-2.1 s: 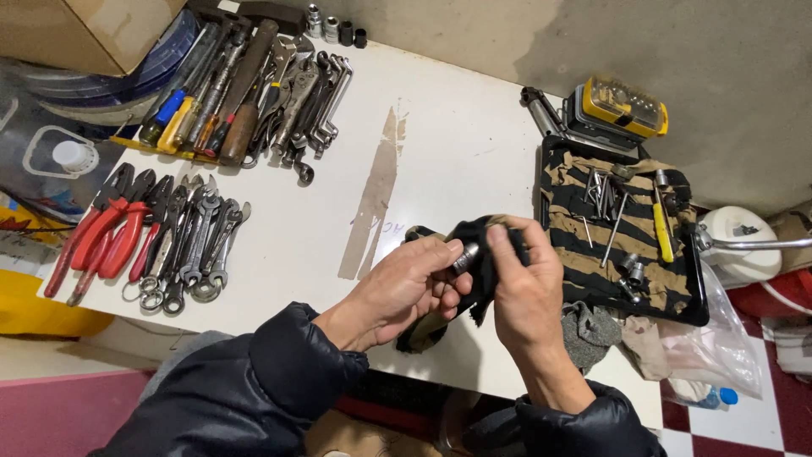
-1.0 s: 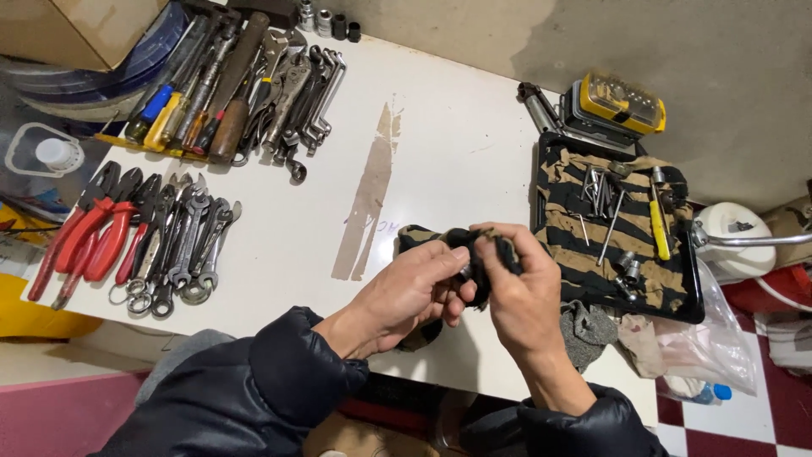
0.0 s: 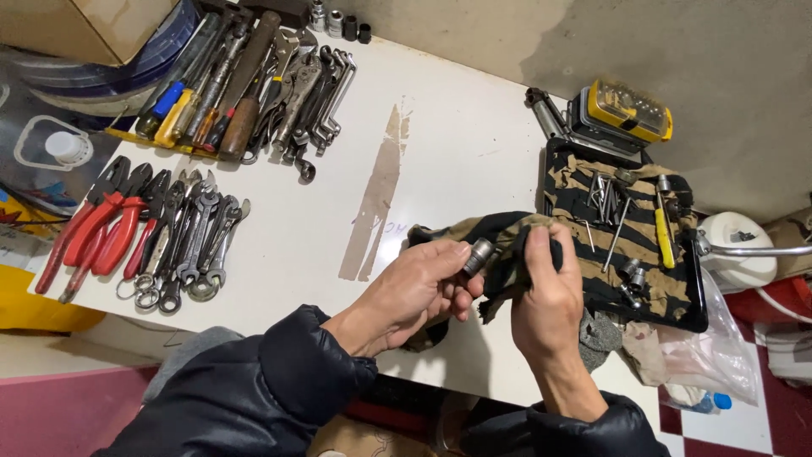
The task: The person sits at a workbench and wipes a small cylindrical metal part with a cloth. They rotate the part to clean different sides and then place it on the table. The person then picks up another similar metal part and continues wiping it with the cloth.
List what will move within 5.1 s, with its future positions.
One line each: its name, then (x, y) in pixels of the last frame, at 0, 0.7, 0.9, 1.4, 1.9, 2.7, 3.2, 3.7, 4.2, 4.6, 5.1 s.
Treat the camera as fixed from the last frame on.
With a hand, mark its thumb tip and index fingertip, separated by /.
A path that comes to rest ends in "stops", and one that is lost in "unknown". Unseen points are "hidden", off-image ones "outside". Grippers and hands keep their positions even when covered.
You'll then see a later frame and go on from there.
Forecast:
small cylindrical metal socket: (478, 256) (476, 251) (476, 253) (477, 256) (478, 270) (475, 258) (474, 251) (475, 254) (475, 257) (476, 259) (467, 276)
black and tan striped wiping cloth: (497, 259) (493, 257) (482, 260) (490, 258) (485, 253) (482, 261) (486, 253) (469, 263) (472, 264) (490, 265) (478, 267)
left hand: (466, 243)/(475, 265) (462, 238)/(472, 257) (473, 248)/(475, 269) (466, 243)/(478, 260) (474, 251)/(483, 273) (474, 258)/(480, 275) (464, 239)/(472, 258) (463, 234)/(467, 263) (465, 235)/(471, 265) (470, 241)/(472, 268) (468, 249)/(468, 273)
right hand: (541, 229)/(515, 228) (519, 232)/(492, 225) (490, 244)/(474, 232) (510, 242)/(491, 241) (511, 230)/(500, 216) (499, 236)/(483, 246) (524, 238)/(489, 227) (484, 267)/(478, 232) (486, 257)/(477, 240) (517, 236)/(509, 220) (488, 246)/(476, 235)

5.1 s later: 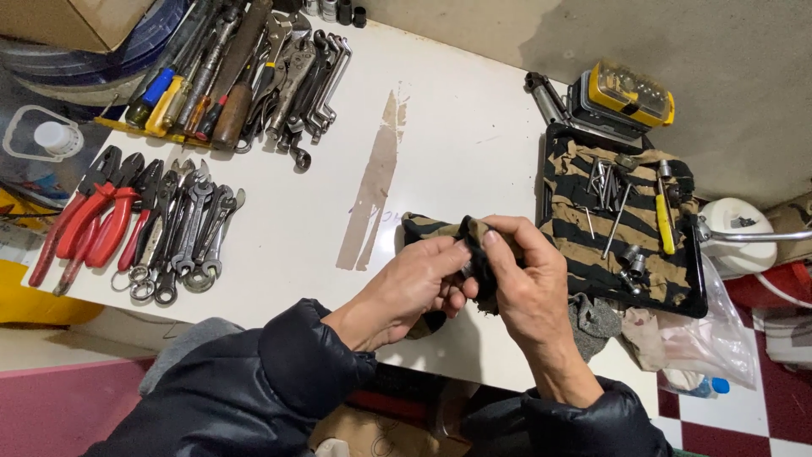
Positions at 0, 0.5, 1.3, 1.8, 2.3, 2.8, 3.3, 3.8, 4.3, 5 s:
small cylindrical metal socket: (466, 269) (463, 267) (458, 264) hidden hidden hidden hidden (419, 237) hidden hidden
black and tan striped wiping cloth: (477, 260) (479, 268) (476, 275) (481, 273) (477, 279) (463, 277) (476, 264) (490, 264) (440, 274) (450, 274)
left hand: (466, 242)/(467, 266) (464, 228)/(466, 258) (459, 237)/(461, 264) (468, 245)/(465, 257) (462, 249)/(472, 246) (450, 224)/(452, 229) (421, 217)/(424, 221) (412, 216)/(413, 235) (440, 218)/(441, 245) (446, 246)/(444, 272)
right hand: (487, 239)/(475, 228) (487, 250)/(477, 240) (484, 245)/(477, 240) (494, 237)/(487, 226) (484, 257)/(482, 234) (493, 285)/(488, 242) (551, 263)/(542, 233) (566, 235)/(560, 231) (448, 267)/(431, 232) (456, 249)/(448, 231)

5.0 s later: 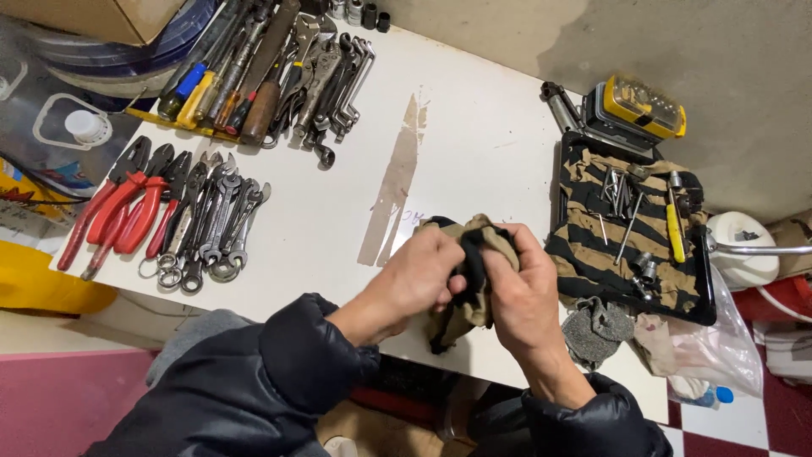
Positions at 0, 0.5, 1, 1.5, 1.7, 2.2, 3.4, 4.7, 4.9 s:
black and tan striped wiping cloth: (472, 277) (486, 275) (482, 282) (488, 280) (488, 280) (493, 282) (496, 277) (495, 265) (477, 274)
left hand: (466, 250)/(463, 275) (477, 260)/(471, 251) (474, 261)/(469, 269) (477, 258)/(474, 276) (482, 263)/(476, 274) (486, 259)/(479, 267) (492, 267)/(483, 276) (457, 225)/(465, 248) (459, 223)/(470, 247)
right hand: (478, 253)/(471, 235) (498, 238)/(494, 226) (503, 249)/(492, 231) (493, 236)/(493, 229) (497, 233)/(487, 232) (512, 237)/(499, 218) (520, 246)/(502, 211) (550, 215)/(515, 218) (484, 247)/(478, 224)

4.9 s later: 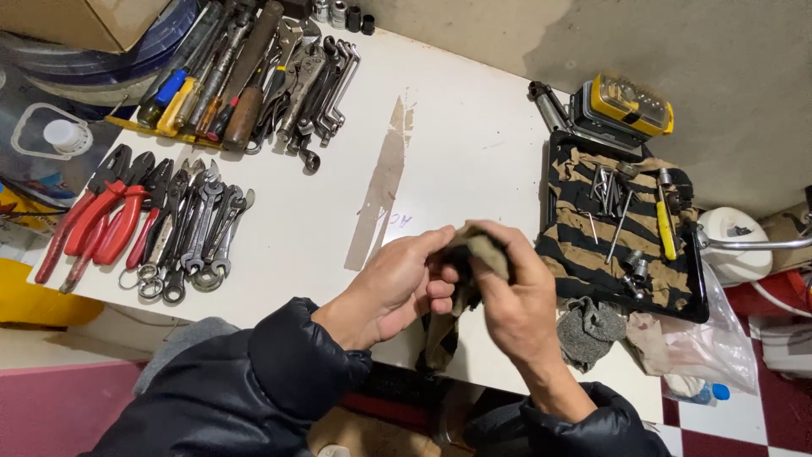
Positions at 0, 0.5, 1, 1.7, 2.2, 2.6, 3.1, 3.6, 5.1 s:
small cylindrical metal socket: (448, 254) (466, 248) (461, 270) (469, 263) (468, 263) (466, 263) (465, 263) (476, 272) (452, 243)
black and tan striped wiping cloth: (466, 277) (483, 273) (478, 281) (484, 283) (473, 285) (469, 287) (484, 280) (486, 291) (479, 272)
left hand: (447, 226)/(458, 250) (453, 231)/(458, 255) (464, 251)/(463, 272) (465, 240)/(465, 268) (460, 250)/(464, 279) (458, 235)/(462, 265) (464, 236)/(471, 267) (475, 251)/(473, 282) (450, 231)/(443, 229)
right hand: (472, 249)/(466, 227) (508, 230)/(502, 222) (487, 242)/(485, 223) (503, 239)/(500, 218) (481, 250)/(472, 231) (469, 266)/(464, 244) (500, 247)/(494, 227) (499, 240)/(496, 226) (525, 234)/(517, 216)

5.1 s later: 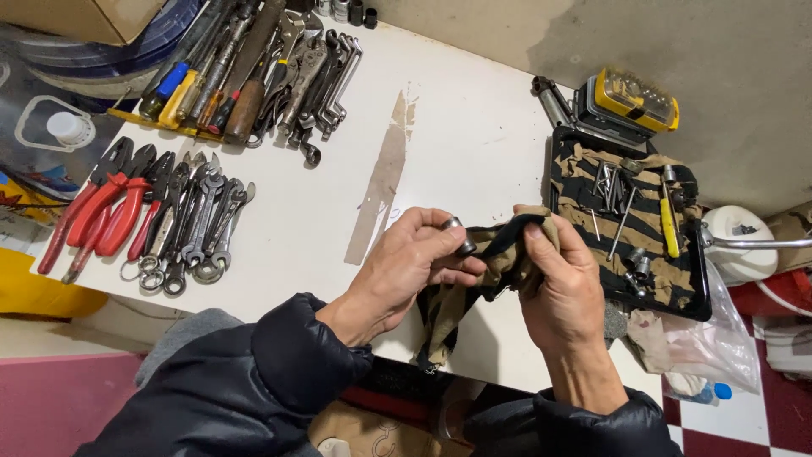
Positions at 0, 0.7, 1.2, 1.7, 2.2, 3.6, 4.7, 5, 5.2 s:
black and tan striped wiping cloth: (486, 267) (471, 278) (481, 281) (475, 287) (472, 284) (472, 287) (477, 286) (479, 280) (480, 277)
left hand: (457, 225)/(450, 223) (462, 222)/(461, 248) (476, 245)/(468, 246) (470, 242)/(465, 256) (463, 236)/(459, 253) (461, 237)/(454, 251) (465, 239)/(460, 256) (472, 231)/(462, 251) (467, 235)/(462, 250)
right hand: (533, 229)/(526, 211) (483, 255)/(478, 220) (493, 239)/(484, 226) (491, 257)/(488, 237) (480, 261)/(476, 245) (474, 257)/(474, 245) (479, 255)/(479, 246) (481, 255)/(488, 239) (476, 260)/(492, 225)

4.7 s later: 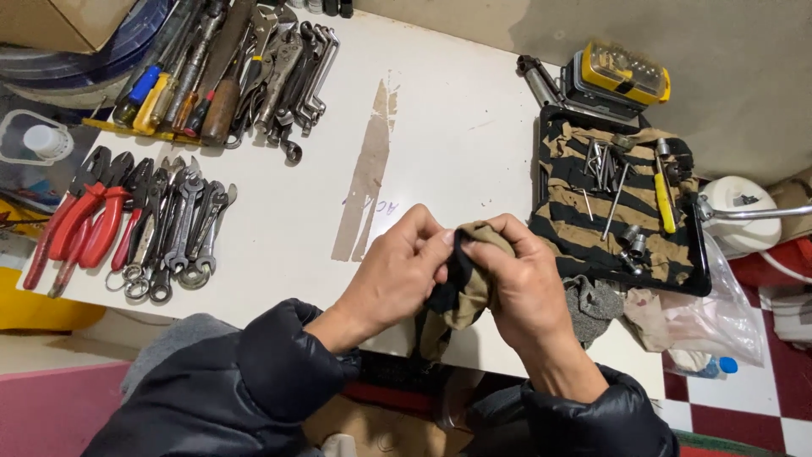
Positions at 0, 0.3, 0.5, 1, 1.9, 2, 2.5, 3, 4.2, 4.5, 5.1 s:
small cylindrical metal socket: hidden (453, 236) hidden hidden hidden hidden hidden hidden hidden hidden (450, 253)
left hand: (447, 233)/(444, 250) (453, 224)/(447, 245) (449, 229)/(447, 244) (459, 240)/(453, 248) (449, 228)/(449, 242) (451, 228)/(449, 240) (450, 237)/(447, 244) (467, 251)/(459, 248) (462, 244)/(451, 243) (448, 232)/(444, 244) (450, 233)/(447, 247)
right hand: (463, 248)/(462, 239) (464, 248)/(470, 231) (459, 254)/(473, 217) (480, 235)/(476, 230) (462, 249)/(471, 228) (454, 256)/(470, 220) (461, 254)/(461, 236) (474, 237)/(475, 216) (477, 231)/(450, 239) (464, 250)/(450, 230) (466, 248)/(454, 238)

